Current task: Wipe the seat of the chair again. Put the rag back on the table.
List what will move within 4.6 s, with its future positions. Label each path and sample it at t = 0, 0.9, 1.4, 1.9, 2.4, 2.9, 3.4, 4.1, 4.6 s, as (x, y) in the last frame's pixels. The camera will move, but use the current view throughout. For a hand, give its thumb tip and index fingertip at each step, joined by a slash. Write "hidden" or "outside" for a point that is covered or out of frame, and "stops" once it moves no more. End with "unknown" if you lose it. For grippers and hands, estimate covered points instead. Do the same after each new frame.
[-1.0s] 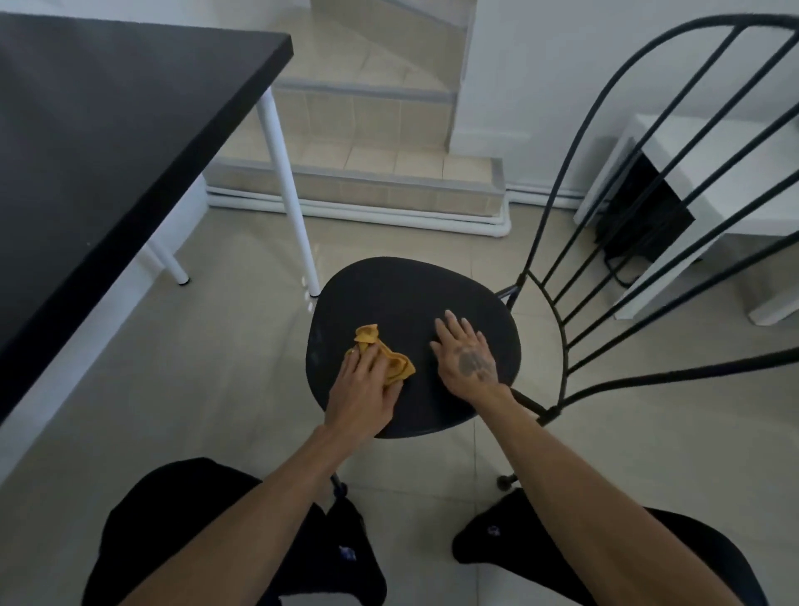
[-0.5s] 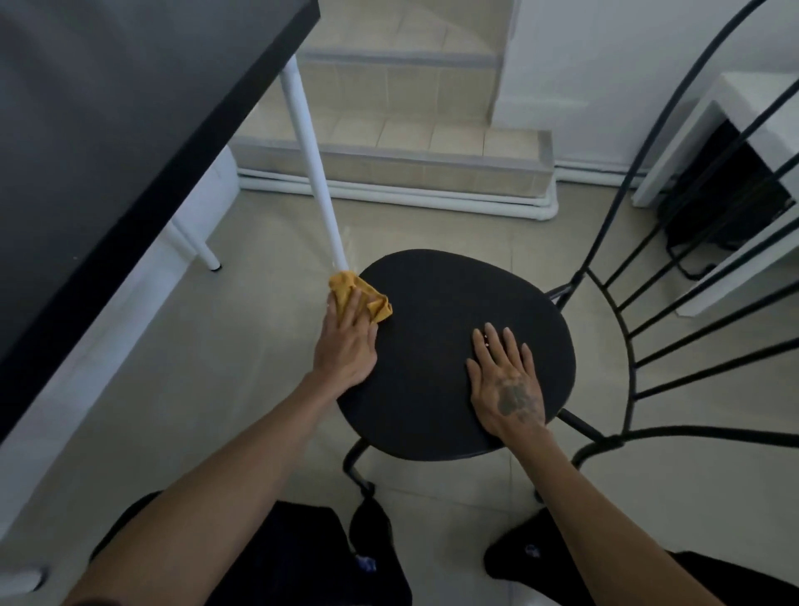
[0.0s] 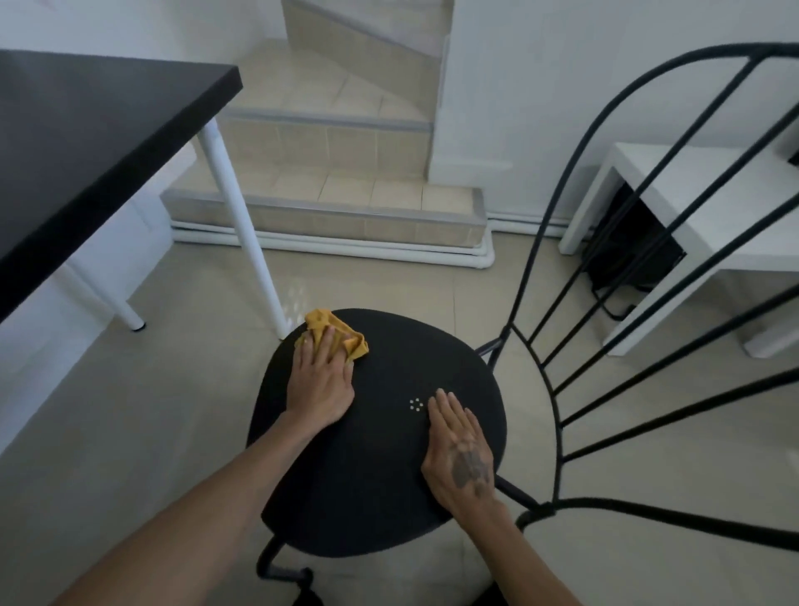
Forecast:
yellow rag: (332, 337) (369, 382) (362, 521) (349, 492) (322, 465) (377, 403) (296, 367) outside outside
left hand: (349, 359)/(342, 333) (370, 415)/(378, 387) (342, 492)/(369, 490) (328, 463)/(343, 455) (281, 378)/(286, 356) (346, 423)/(346, 359) (222, 432)/(244, 319) outside outside
right hand: (433, 431)/(434, 402) (442, 434)/(441, 415) (440, 430)/(425, 416) (379, 451)/(373, 456) (409, 447)/(390, 434) (402, 412)/(393, 376) (346, 387)/(330, 329) outside outside

